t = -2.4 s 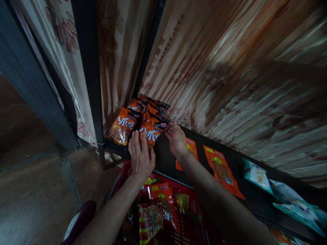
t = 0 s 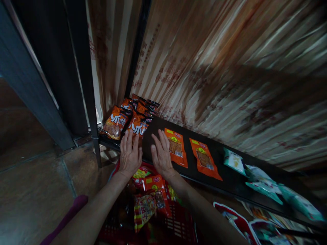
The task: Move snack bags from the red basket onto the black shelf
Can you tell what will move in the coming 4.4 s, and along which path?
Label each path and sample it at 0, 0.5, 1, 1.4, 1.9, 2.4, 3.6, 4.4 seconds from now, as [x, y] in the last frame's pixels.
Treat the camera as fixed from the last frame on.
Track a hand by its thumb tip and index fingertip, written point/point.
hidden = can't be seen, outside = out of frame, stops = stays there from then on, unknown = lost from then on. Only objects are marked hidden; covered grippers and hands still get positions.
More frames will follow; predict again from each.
yellow and red striped snack bag: [145, 209] [145, 209] [145, 209] [145, 209] [145, 209] [145, 196] [152, 199] [148, 197]
red snack packet: [157, 189] [157, 189] [157, 189] [157, 189] [157, 189] [157, 189] [157, 189] [160, 208]
left hand: [140, 149]/[141, 135] [164, 164]/[169, 155] [162, 176]/[165, 167] [153, 179]/[154, 173] [137, 193]/[138, 188] [143, 203]/[146, 193] [149, 187]/[151, 188] [146, 180]/[146, 182]
right hand: [154, 147]/[151, 135] [165, 168]/[159, 158] [179, 196]/[170, 188] [182, 221]/[173, 216] [154, 220]/[150, 199] [156, 200]/[154, 196] [162, 215]/[162, 216] [171, 206]/[169, 192]

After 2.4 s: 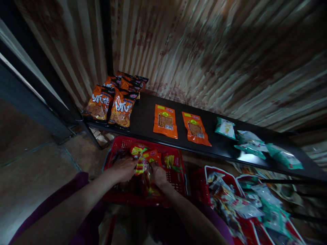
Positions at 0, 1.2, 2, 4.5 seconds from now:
yellow and red striped snack bag: [142, 167] [148, 168] [144, 166] [118, 170]
red snack packet: [153, 160] [153, 160] [157, 174] [145, 171]
left hand: [135, 170]/[139, 163] [142, 158]/[144, 159] [138, 153]/[139, 154] [124, 159]/[121, 155]
right hand: [151, 168]/[149, 166] [154, 177]/[155, 178] [161, 170]/[160, 160] [151, 171]/[149, 168]

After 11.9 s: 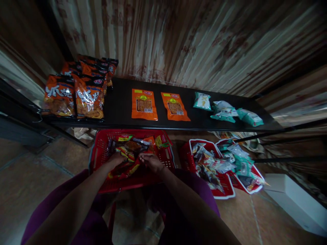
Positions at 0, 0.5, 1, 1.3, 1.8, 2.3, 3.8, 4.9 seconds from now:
red snack packet: [148, 147] [150, 153] [144, 161] [145, 160] [128, 167] hidden hidden hidden
flat orange snack stick packet: [144, 105] [144, 105] [144, 105] [144, 105] [144, 105] [144, 105] [138, 119] [135, 122]
left hand: [127, 157]/[126, 158] [140, 166]/[138, 157] [127, 160]/[128, 155] [121, 151]/[122, 148] [133, 162]/[134, 157] [131, 158]/[132, 158] [123, 153]/[123, 155] [123, 144]/[129, 130]
right hand: [142, 155]/[141, 156] [156, 145]/[156, 141] [158, 148]/[157, 146] [154, 148]/[155, 146] [135, 157]/[132, 155] [138, 155]/[138, 155] [146, 129]/[144, 129] [143, 133]/[140, 131]

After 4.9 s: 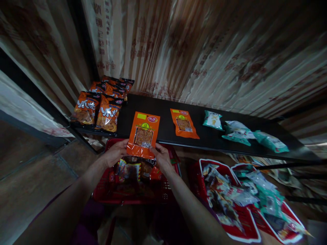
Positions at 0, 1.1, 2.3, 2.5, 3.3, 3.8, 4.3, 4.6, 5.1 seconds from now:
flat orange snack stick packet: [144, 135] [142, 141] [144, 142] [140, 146] [142, 147] [146, 144] [148, 142] [149, 142] [156, 140]
left hand: [131, 155]/[138, 142] [134, 145]/[135, 144] [135, 142]/[136, 140] [130, 137]/[130, 136] [132, 141]/[133, 139] [140, 152]/[142, 144] [144, 150]/[144, 141] [149, 152]/[149, 142] [147, 147]/[151, 145]
right hand: [150, 147]/[148, 144] [150, 152]/[148, 150] [155, 151]/[151, 154] [153, 153]/[151, 159] [154, 152]/[151, 154] [159, 148]/[156, 151] [159, 149]/[160, 139] [155, 153]/[154, 142] [161, 152]/[156, 148]

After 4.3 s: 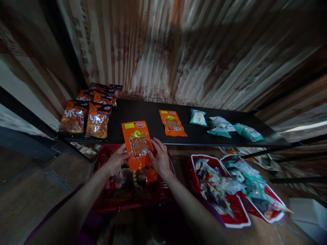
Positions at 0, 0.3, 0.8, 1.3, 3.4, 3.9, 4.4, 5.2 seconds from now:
flat orange snack stick packet: [138, 144] [139, 144] [145, 141] [140, 148] [134, 148] [134, 148] [136, 146] [137, 141]
left hand: [134, 153]/[135, 144] [139, 154]/[139, 144] [136, 150]/[141, 147] [132, 148]/[132, 145] [124, 145]/[125, 143] [124, 144]/[125, 142] [127, 149]/[127, 148] [131, 156]/[131, 143]
right hand: [150, 150]/[150, 141] [146, 154]/[144, 144] [150, 152]/[147, 149] [146, 154]/[145, 153] unknown

